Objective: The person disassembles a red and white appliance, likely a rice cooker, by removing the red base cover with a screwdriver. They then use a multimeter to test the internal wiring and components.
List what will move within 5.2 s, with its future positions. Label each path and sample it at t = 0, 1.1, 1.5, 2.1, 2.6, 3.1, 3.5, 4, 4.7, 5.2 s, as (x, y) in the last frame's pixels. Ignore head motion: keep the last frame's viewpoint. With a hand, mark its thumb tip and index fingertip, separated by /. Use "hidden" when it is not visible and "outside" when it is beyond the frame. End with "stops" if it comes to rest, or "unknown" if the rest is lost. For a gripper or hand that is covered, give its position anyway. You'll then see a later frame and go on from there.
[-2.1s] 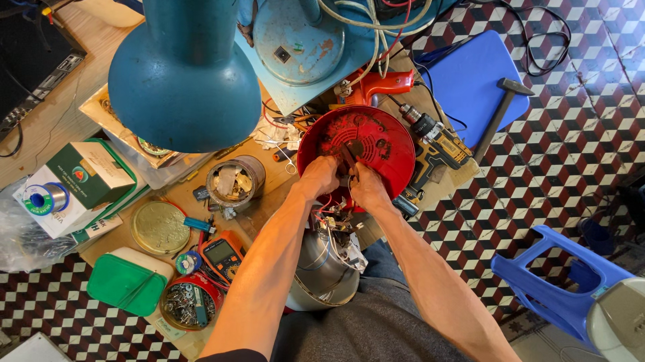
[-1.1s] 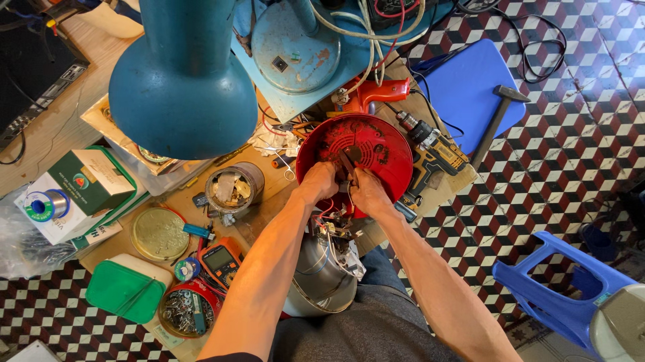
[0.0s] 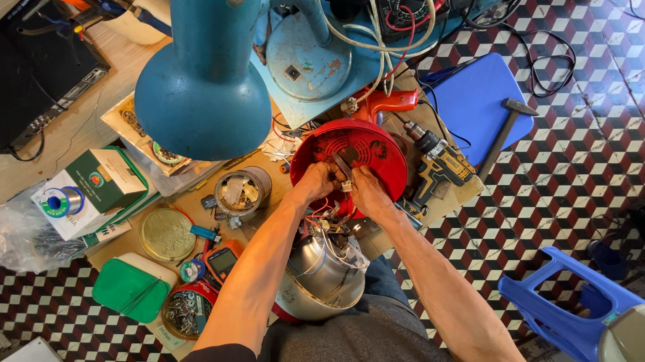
orange-handled knife: (348, 173) (352, 173) (352, 175) (352, 173) (356, 172) (355, 170) (355, 174) (355, 172) (370, 185) (364, 178)
left hand: (339, 185)/(339, 178) (340, 187)/(342, 180) (342, 188)/(342, 182) (342, 185)/(343, 181) (350, 187)/(354, 172) (350, 187)/(351, 167) (350, 185)/(353, 171) (345, 189)/(346, 172) (332, 177)/(336, 168) (287, 165)/(275, 157)
right hand: (356, 188)/(354, 178) (360, 189)/(358, 179) (361, 188)/(358, 181) (361, 187)/(358, 180) (356, 182)/(363, 171) (357, 185)/(364, 180) (357, 185)/(362, 180) (358, 183)/(362, 178) (381, 191)/(375, 181) (377, 181)/(373, 171)

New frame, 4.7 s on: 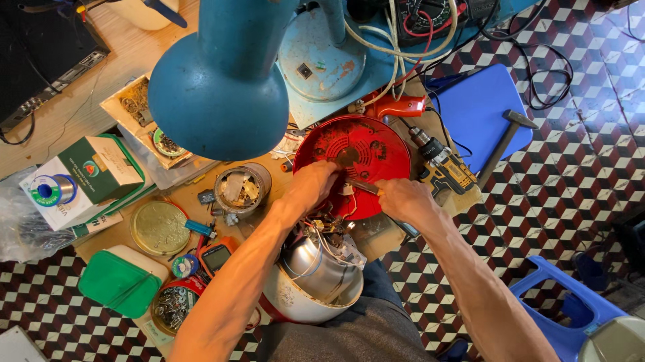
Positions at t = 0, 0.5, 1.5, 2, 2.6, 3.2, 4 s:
red plastic base cover: (352, 165) (343, 168) (351, 174) (357, 183) stops
orange-handled knife: (373, 189) (368, 182) (366, 163) (375, 170) (366, 171) (376, 181) (354, 174)
left hand: (336, 179)/(341, 170) (291, 164)/(279, 155) (304, 170)/(305, 151) (306, 172)/(308, 154) (309, 173)/(310, 157) (310, 175)/(309, 161) (311, 178)/(310, 149)
right hand: (384, 195)/(378, 185) (381, 186)/(377, 175) (367, 148)/(372, 155) (379, 154)/(388, 165) (363, 161)/(371, 165) (375, 170)/(376, 179) (350, 173)/(357, 170)

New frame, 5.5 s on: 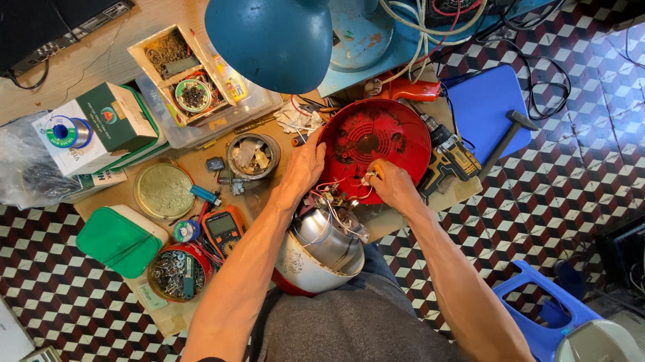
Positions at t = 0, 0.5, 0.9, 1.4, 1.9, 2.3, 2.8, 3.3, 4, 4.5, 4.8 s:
red plastic base cover: (373, 150) (382, 159) (377, 169) (465, 169) (564, 271) outside outside outside outside outside outside
red and white rice cooker body: (321, 247) (321, 247) (315, 257) (321, 258) (198, 238) stops
orange-handled knife: (378, 171) (396, 213) (422, 188) (502, 191) (517, 270) (566, 318) outside outside outside outside outside
left hand: (322, 144)/(321, 126) (319, 156)/(309, 152) (326, 214)/(311, 184) (324, 207)/(311, 180) (465, 259)/(446, 214) (505, 272)/(491, 250) (555, 269)/(537, 241) outside outside outside outside
right hand: (367, 176)/(369, 170) (379, 214)/(385, 218) (411, 181)/(414, 194) (490, 194)/(489, 195) (504, 259)/(485, 265) (562, 307)/(542, 303) outside outside outside outside outside

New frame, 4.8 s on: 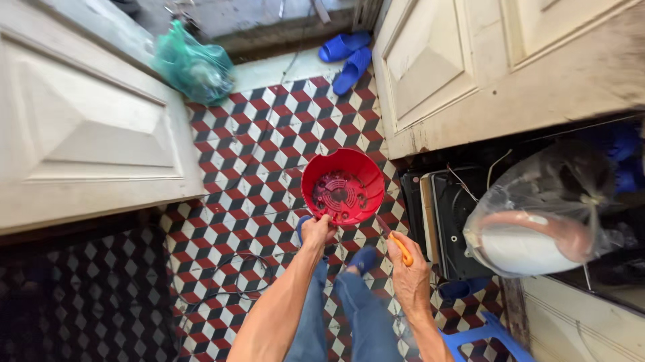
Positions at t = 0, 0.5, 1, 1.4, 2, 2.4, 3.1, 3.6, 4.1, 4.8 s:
red plastic base cover: (343, 187) (350, 143) (340, 145) (340, 145) hidden hidden hidden hidden hidden hidden
orange-handled knife: (395, 241) (373, 181) (359, 191) (329, 276) outside outside outside outside outside outside
left hand: (329, 216)/(330, 220) (340, 184)/(337, 188) (329, 208)/(327, 200) (305, 294)/(303, 285) outside outside outside outside outside outside
right hand: (392, 242)/(394, 233) (370, 182)/(373, 178) (358, 193)/(361, 189) (322, 279)/(320, 266) outside outside outside outside outside outside

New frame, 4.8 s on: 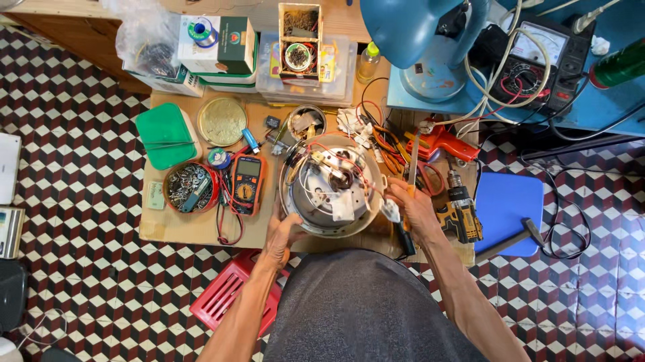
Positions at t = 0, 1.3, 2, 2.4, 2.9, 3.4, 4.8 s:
orange-handled knife: (412, 176) (406, 179) (401, 153) (454, 196) (418, 210) (418, 199) (416, 202)
left hand: (298, 219)/(286, 190) (319, 229)/(303, 204) (340, 237)/(319, 218) (341, 235)/(325, 221) (322, 213)/(306, 195) stops
right hand: (394, 186)/(388, 181) (390, 191)/(388, 179) (386, 160)/(375, 158) (436, 193)/(427, 191) (405, 212)/(398, 212) (396, 203)/(391, 209) (393, 211)/(386, 213)

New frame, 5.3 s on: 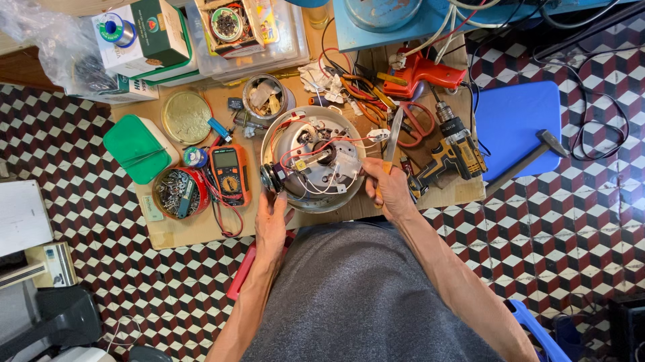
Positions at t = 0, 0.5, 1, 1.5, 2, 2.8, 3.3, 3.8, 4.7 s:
orange-handled knife: (390, 151) (391, 150) (390, 145) (387, 143) (386, 143) (384, 140) stops
right hand: (367, 164)/(360, 164) (367, 162)/(362, 165) (364, 162)/(361, 163) (360, 160)/(360, 163) (355, 159)/(356, 162) (355, 154)/(359, 157) (348, 151)/(358, 156) (346, 151)/(356, 159) (351, 155)/(356, 161)

